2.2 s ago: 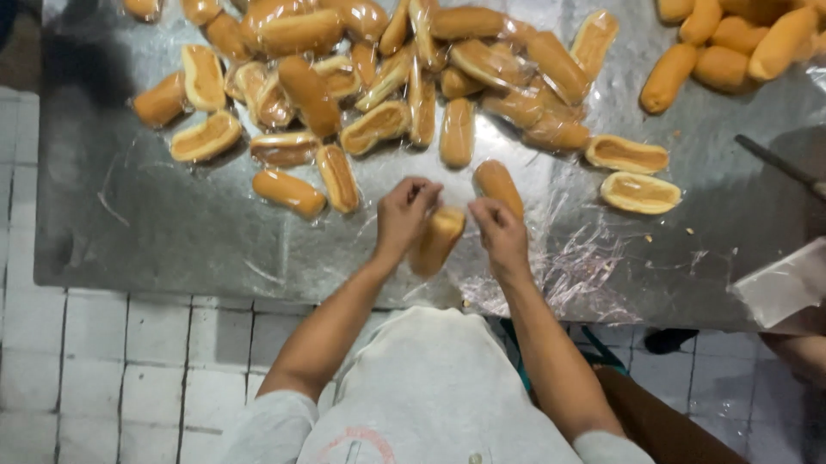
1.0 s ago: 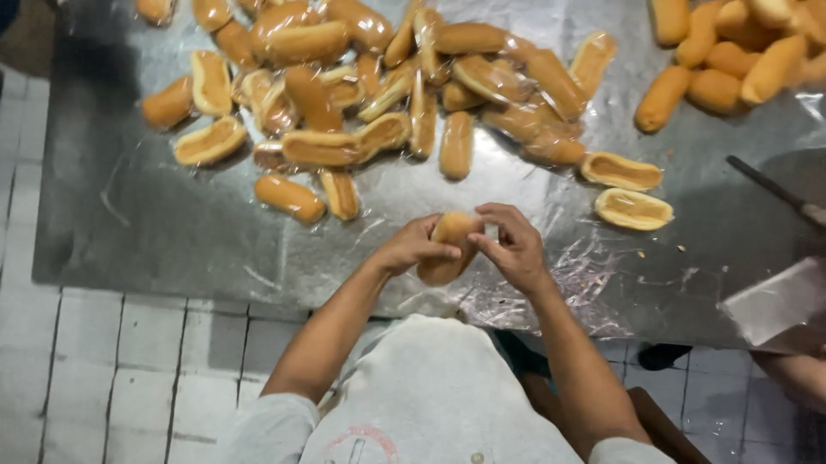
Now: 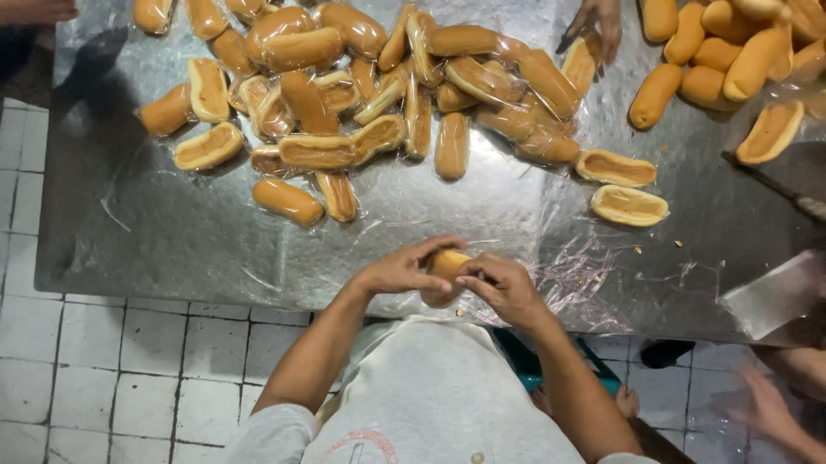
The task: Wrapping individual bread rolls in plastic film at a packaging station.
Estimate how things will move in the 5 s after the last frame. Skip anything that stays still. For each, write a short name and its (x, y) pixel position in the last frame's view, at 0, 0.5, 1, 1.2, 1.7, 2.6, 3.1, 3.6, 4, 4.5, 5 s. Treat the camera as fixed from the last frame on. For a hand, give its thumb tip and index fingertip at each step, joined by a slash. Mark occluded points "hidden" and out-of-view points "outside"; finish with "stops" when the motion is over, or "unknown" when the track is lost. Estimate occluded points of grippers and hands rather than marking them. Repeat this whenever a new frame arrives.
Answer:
bread roll in clear wrapper: (444, 275) (458, 222) (467, 242) (465, 257) (465, 232) (444, 256) (451, 275) (464, 223) (437, 218) (306, 122) (306, 122)
bread roll in clear wrapper: hidden (541, 180) (541, 180) (541, 180) (541, 180) (541, 180) (541, 180) (541, 180) (543, 177) (481, 226) (490, 244)
left hand: (448, 291)/(460, 246) (458, 237)/(462, 230) (460, 247)/(457, 249) (461, 259)/(465, 248) (460, 255)/(463, 248) (445, 267)/(445, 263) (454, 242)/(443, 239) (446, 239)/(442, 236) (430, 229)/(420, 210) (475, 215)/(469, 212) (491, 250)/(494, 202)
right hand: (458, 278)/(459, 273) (485, 247)/(484, 241) (476, 256)/(477, 249) (458, 277)/(465, 269) (458, 269)/(465, 262) (441, 277)/(449, 270) (503, 275)/(512, 244) (480, 246)/(486, 239) (523, 215)/(544, 195) (501, 246)/(493, 246) (507, 232)/(508, 226)

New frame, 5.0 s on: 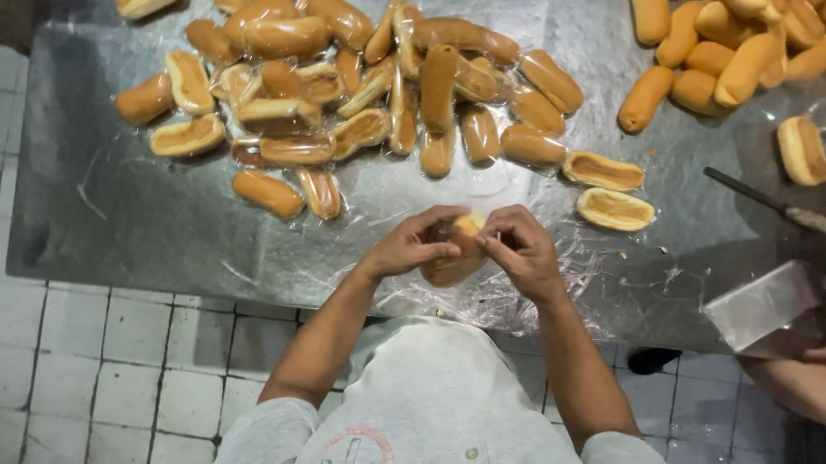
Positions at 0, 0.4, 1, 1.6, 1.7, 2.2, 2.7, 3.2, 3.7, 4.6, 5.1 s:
bread roll in clear wrapper: (456, 250) (469, 243) (463, 262) (469, 247) (459, 244) (466, 253) (458, 243) (448, 234) (423, 227) (339, 37) (339, 37)
bread roll in clear wrapper: (479, 133) (479, 133) (479, 133) (479, 133) (479, 133) (479, 133) (479, 133) (479, 133) (479, 133) (476, 268) (467, 267)
left hand: (463, 256)/(468, 207) (476, 261)/(473, 253) (457, 286)/(450, 275) (444, 260)/(442, 252) (437, 256)/(437, 247) (449, 250)/(449, 250) (461, 255)/(455, 242) (451, 202)/(447, 198) (422, 251)/(423, 239) (461, 267)/(462, 262) (465, 267)/(468, 253)
right hand: (480, 238)/(481, 231) (486, 256)/(487, 252) (470, 279)/(468, 274) (488, 254)/(486, 249) (482, 252)/(482, 248) (490, 261)/(491, 256) (461, 267)/(473, 268) (489, 208)/(488, 209) (469, 227)/(468, 230) (498, 275)/(492, 272) (460, 283)/(472, 273)

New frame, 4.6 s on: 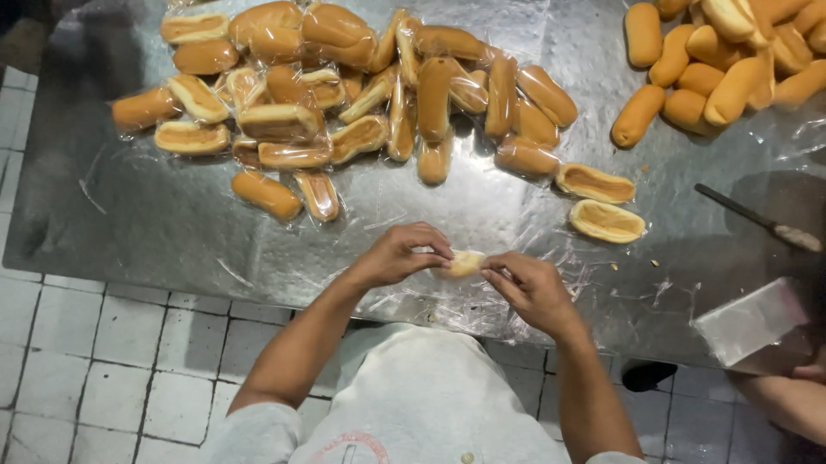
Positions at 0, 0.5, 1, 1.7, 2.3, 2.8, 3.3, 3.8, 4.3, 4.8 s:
bread roll in clear wrapper: (461, 266) (453, 263) (426, 261) (383, 211) (213, 63) stops
bread roll in clear wrapper: hidden (458, 148) (458, 148) (458, 148) (430, 229) (462, 232) (452, 238) (456, 249) (434, 201) (346, 135)
left hand: (448, 266)/(449, 260) (451, 265)/(455, 252) (428, 207)/(424, 210) (358, 208)/(356, 200) (442, 241)/(443, 205) (447, 241)/(446, 233) (452, 247)/(453, 244) (442, 209)/(437, 213) (421, 222)/(417, 217) (310, 173)/(304, 165)
right hand: (483, 274)/(478, 271) (447, 282)/(459, 273) (464, 248)/(465, 226) (460, 197)/(489, 183) (459, 220)/(466, 176) (467, 241)/(464, 237) (449, 257)/(457, 247) (565, 222)/(567, 214) (456, 233)/(461, 224) (433, 177)/(444, 185)

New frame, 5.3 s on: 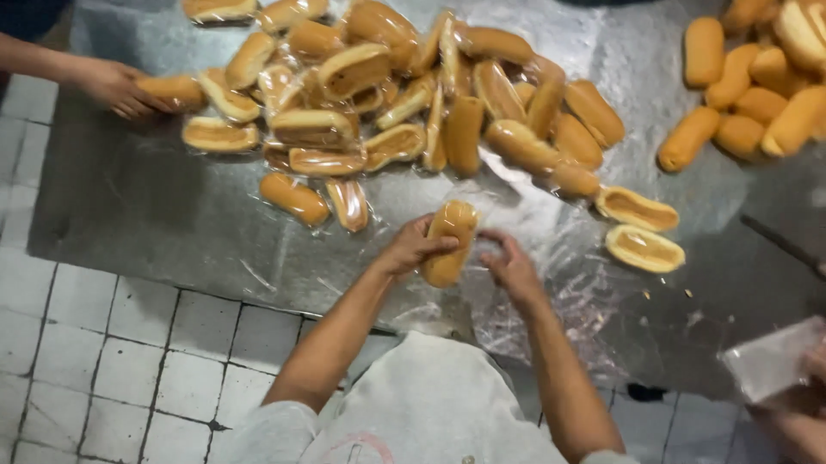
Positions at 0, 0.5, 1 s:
bread roll in clear wrapper: (449, 242) (499, 285) (492, 298)
left hand: (458, 247)/(456, 227) (484, 285)/(483, 274) (485, 292)/(483, 289)
right hand: (479, 258)/(483, 240) (515, 277)/(511, 272) (482, 307)/(489, 299)

